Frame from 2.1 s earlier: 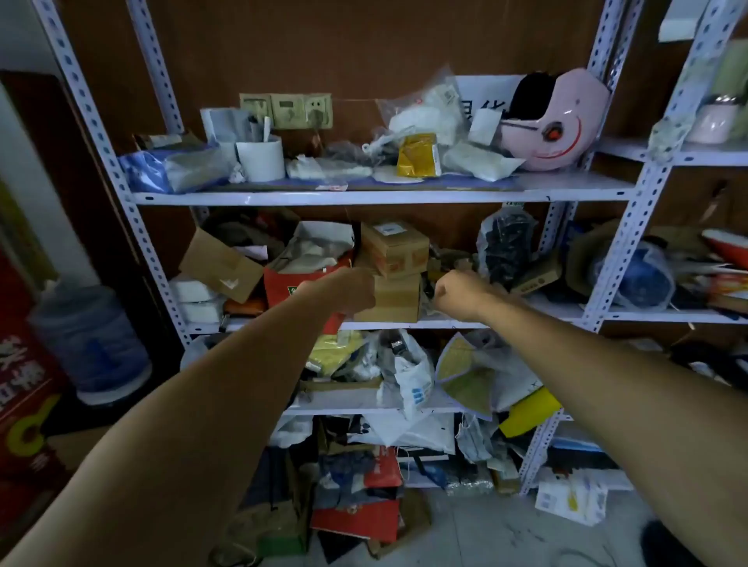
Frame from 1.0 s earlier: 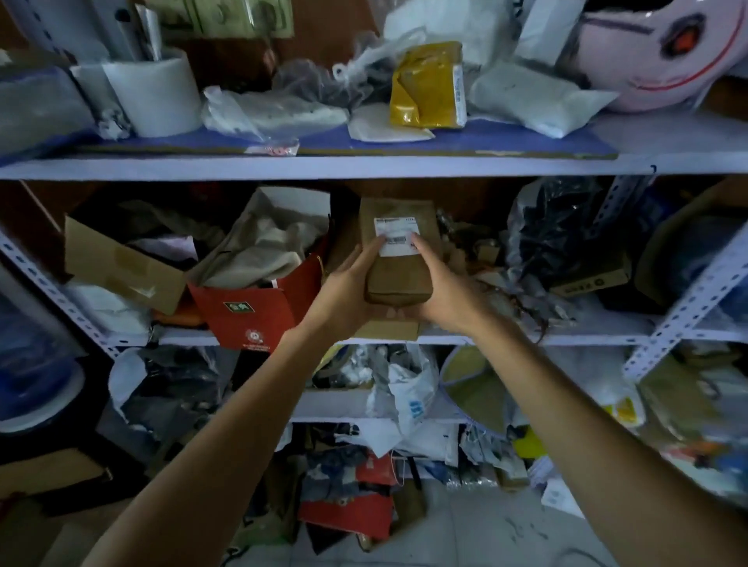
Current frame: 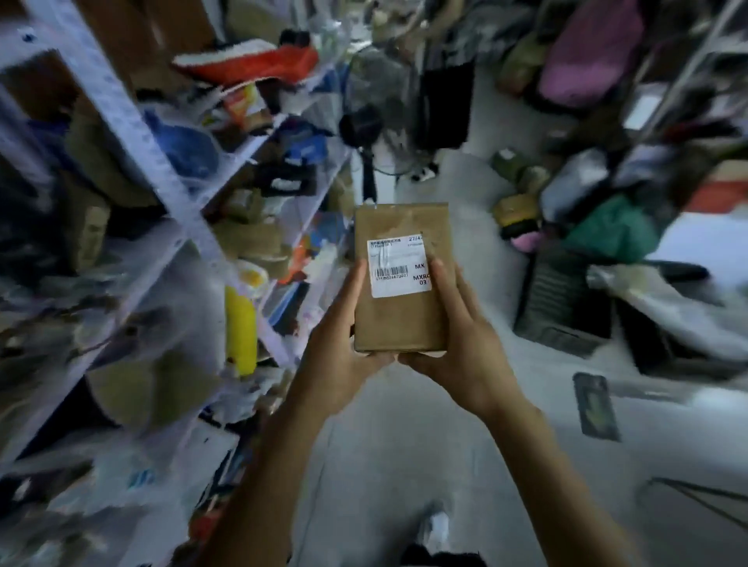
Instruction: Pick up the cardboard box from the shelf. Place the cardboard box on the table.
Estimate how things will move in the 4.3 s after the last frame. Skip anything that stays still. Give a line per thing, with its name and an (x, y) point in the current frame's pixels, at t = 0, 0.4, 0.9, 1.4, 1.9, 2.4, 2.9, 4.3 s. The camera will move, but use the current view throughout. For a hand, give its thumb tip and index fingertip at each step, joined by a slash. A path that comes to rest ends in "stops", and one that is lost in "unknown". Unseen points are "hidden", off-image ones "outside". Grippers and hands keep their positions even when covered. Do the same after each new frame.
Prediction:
small sealed cardboard box with white label: (401, 277) (725, 268) outside outside outside outside outside outside
left hand: (403, 349)/(363, 260) (650, 337)/(670, 233) outside outside outside outside outside outside
right hand: (397, 355)/(439, 254) (641, 337)/outside outside outside outside outside outside outside

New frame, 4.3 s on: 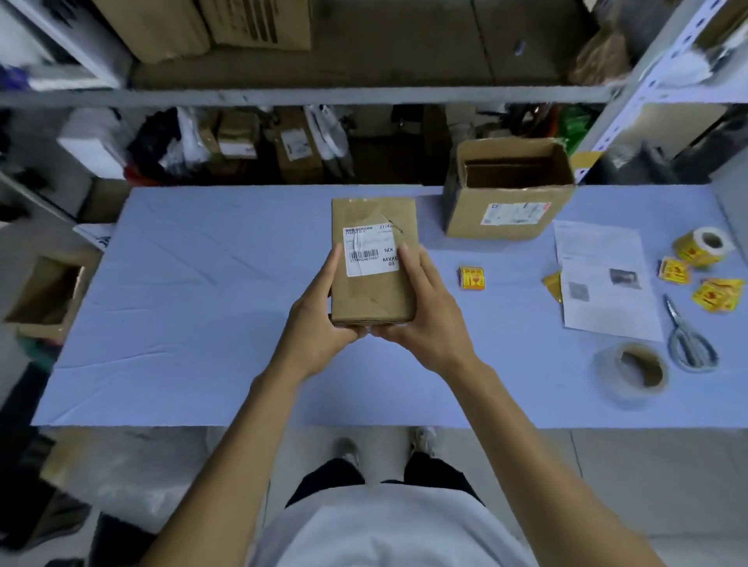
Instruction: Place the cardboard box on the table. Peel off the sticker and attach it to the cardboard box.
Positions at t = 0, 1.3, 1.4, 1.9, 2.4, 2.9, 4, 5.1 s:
yellow and red fragile sticker: (471, 278) (471, 278) (471, 278) (471, 278) (471, 278) (471, 275) (428, 278) (359, 265)
left hand: (370, 327)/(336, 242) (360, 300)/(349, 258) (361, 300)/(349, 258) (418, 278)/(402, 237) (472, 285)/(457, 261) (468, 280)/(462, 265) (426, 269)/(424, 267) (367, 255)/(365, 247)
right hand: (369, 327)/(403, 240) (377, 298)/(393, 259) (377, 297)/(394, 258) (432, 284)/(448, 254) (483, 281)/(493, 270) (481, 275)/(486, 273) (440, 269)/(440, 273) (373, 253)/(368, 256)

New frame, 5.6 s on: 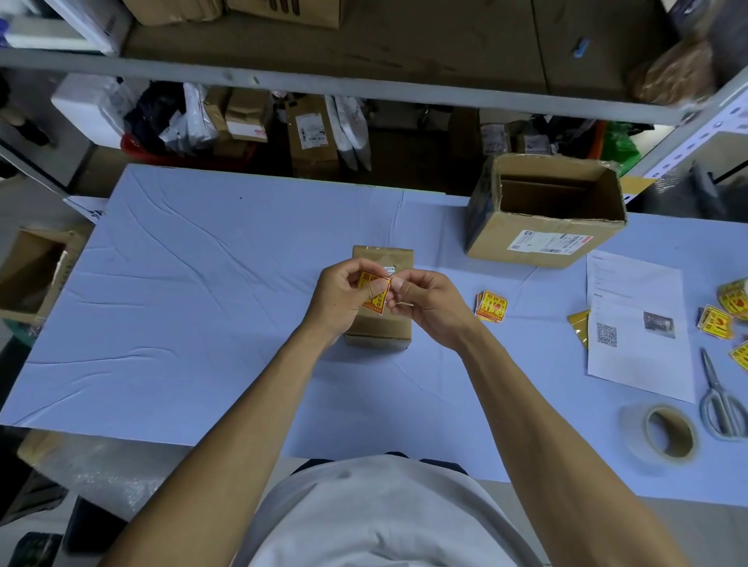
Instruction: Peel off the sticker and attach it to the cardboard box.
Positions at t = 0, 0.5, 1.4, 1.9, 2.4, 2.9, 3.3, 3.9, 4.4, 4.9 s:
yellow and red fragile sticker: (374, 292) (373, 289) (378, 290) (381, 299) (384, 305) (387, 303) (388, 302) (397, 306) (395, 315) (393, 308)
left hand: (385, 283)/(387, 276) (384, 278)/(386, 272) (388, 282)/(393, 270) (390, 283)/(393, 282) (384, 282)/(390, 281) (379, 284)/(396, 281) (382, 280)/(395, 280) (384, 280)/(396, 282) (387, 293)/(393, 290) (349, 302)/(356, 297)
right hand: (392, 283)/(386, 290) (388, 286)/(385, 288) (394, 283)/(391, 288) (395, 288)/(388, 290) (395, 289)/(394, 286) (398, 292)/(394, 280) (400, 291)/(392, 280) (402, 291)/(400, 289) (396, 301)/(396, 298) (404, 295)/(401, 296)

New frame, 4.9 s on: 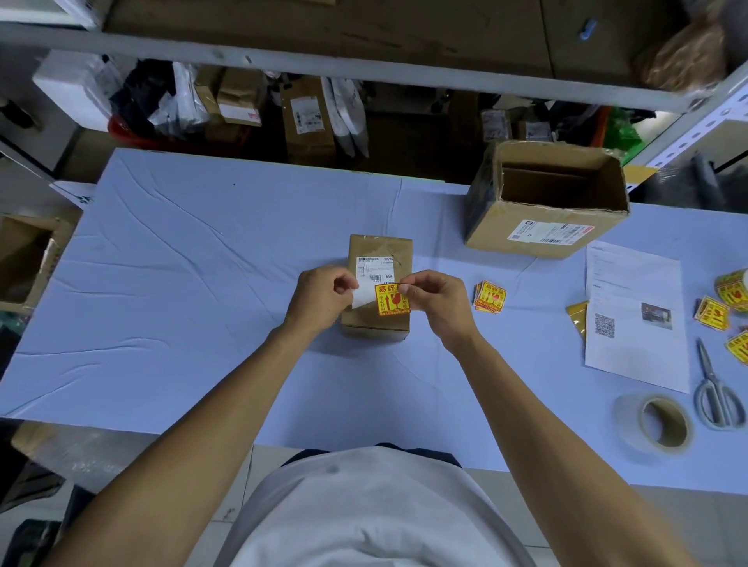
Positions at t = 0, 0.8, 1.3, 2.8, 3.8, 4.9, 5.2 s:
yellow and red fragile sticker: (392, 299) (372, 311) (377, 311) stops
left hand: (346, 293)/(353, 288) (359, 301)/(354, 300) (365, 302)/(357, 302) (375, 308)/(362, 278) (371, 319)/(367, 282) (374, 303)/(366, 277) (347, 290)/(343, 281)
right hand: (402, 286)/(399, 287) (382, 302)/(384, 298) (389, 299)/(394, 299) (380, 303)/(396, 279) (382, 309)/(395, 286) (383, 291)/(397, 279) (381, 291)/(401, 272)

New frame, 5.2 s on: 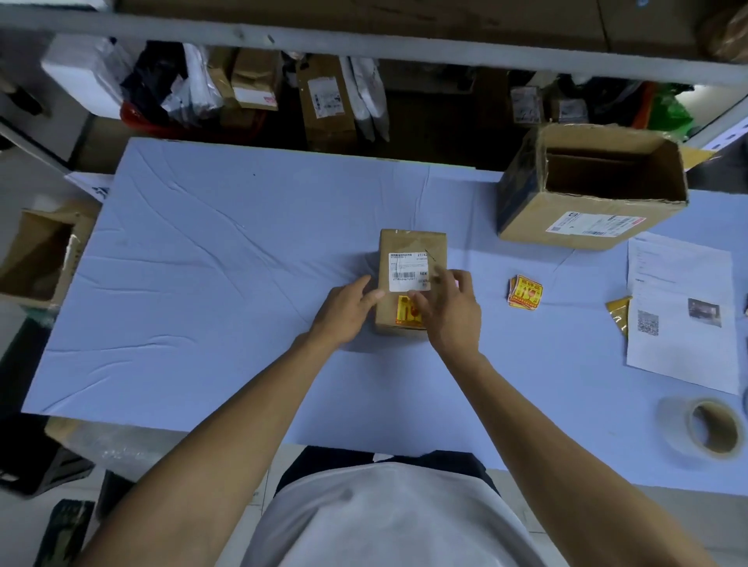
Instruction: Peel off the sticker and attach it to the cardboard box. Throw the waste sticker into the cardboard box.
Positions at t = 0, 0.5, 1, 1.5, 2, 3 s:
white sticker backing paper: hidden (346, 315) (349, 365) (404, 311) (548, 254) hidden
left hand: (379, 290)/(371, 279) (343, 321)/(350, 294) (347, 366)/(344, 366) (403, 296)/(407, 296) (544, 255)/(548, 248) (567, 137)/(556, 158)
right hand: (415, 291)/(435, 270) (350, 321)/(356, 304) (346, 370)/(355, 360) (408, 312)/(403, 319) (554, 251)/(554, 255) (603, 156)/(592, 168)

